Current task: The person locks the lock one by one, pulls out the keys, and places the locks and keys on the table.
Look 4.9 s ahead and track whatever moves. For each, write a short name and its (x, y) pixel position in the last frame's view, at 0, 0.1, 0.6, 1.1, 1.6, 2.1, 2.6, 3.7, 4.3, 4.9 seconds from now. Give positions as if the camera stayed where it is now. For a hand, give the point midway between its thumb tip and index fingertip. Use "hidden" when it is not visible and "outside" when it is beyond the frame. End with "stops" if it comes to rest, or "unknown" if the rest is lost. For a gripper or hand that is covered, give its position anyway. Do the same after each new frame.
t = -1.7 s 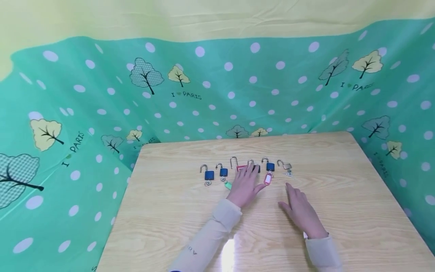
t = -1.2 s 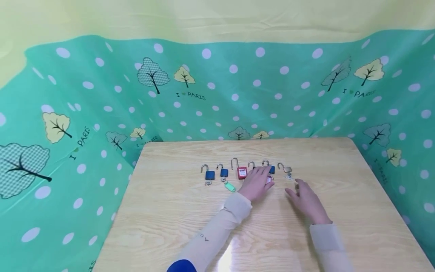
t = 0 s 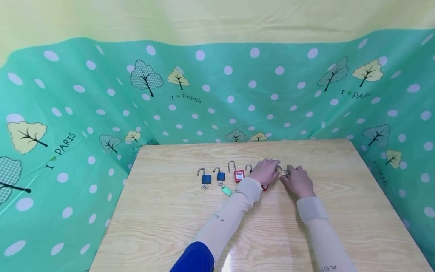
right hand: (284, 173) (284, 173) (286, 177) (286, 178) (284, 179) (283, 180) stops

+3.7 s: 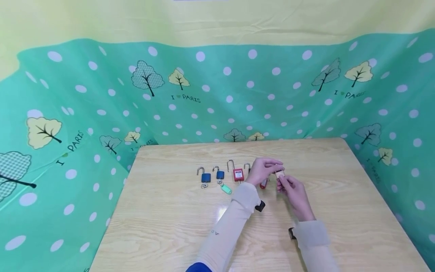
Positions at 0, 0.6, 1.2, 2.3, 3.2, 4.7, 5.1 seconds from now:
left hand: (282, 166) (279, 165) (278, 166) (273, 171) (272, 171) (284, 169) (284, 170)

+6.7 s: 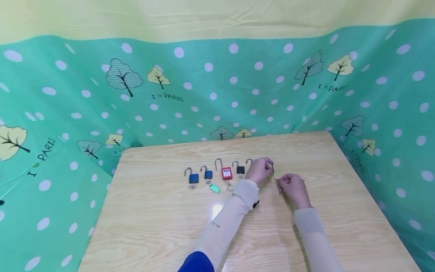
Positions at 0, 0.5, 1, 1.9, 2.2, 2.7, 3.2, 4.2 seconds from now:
left hand: (272, 167) (272, 169) (273, 165) (259, 157) (253, 157) (252, 164) stops
right hand: (278, 183) (276, 183) (275, 181) (280, 172) (268, 170) (255, 171) stops

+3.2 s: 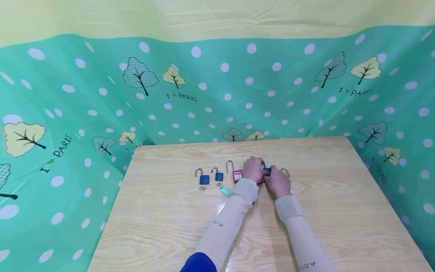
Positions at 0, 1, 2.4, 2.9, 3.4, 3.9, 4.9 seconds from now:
key with red tag: (261, 183) hidden (262, 188) (265, 188) (265, 191) (268, 193) (276, 192)
right hand: (267, 175) (266, 173) (263, 174) (262, 174) (264, 175) (264, 178) (274, 185)

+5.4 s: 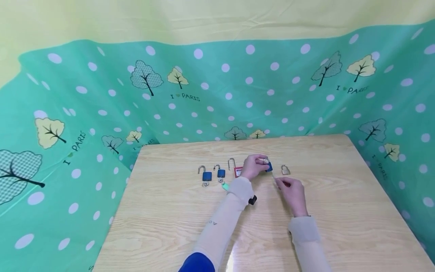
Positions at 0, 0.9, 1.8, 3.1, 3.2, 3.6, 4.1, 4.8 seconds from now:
key with red tag: (277, 186) (272, 187) (270, 195) stops
left hand: (268, 163) (268, 164) (262, 159) (248, 164) (247, 162) (250, 162) stops
right hand: (275, 181) (271, 187) (272, 178) (252, 170) stops

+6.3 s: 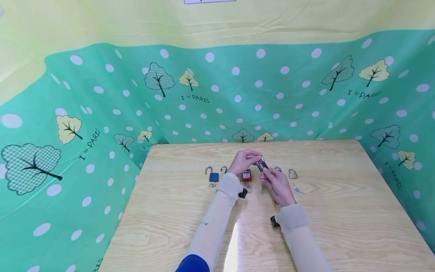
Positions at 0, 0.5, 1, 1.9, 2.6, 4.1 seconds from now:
black padlock with key: (262, 165) (263, 166) (266, 165) (268, 169) (272, 168) (266, 170)
left hand: (260, 157) (259, 159) (259, 162) (263, 167) stops
right hand: (261, 170) (262, 167) (265, 166) (268, 169) (272, 168) (266, 167)

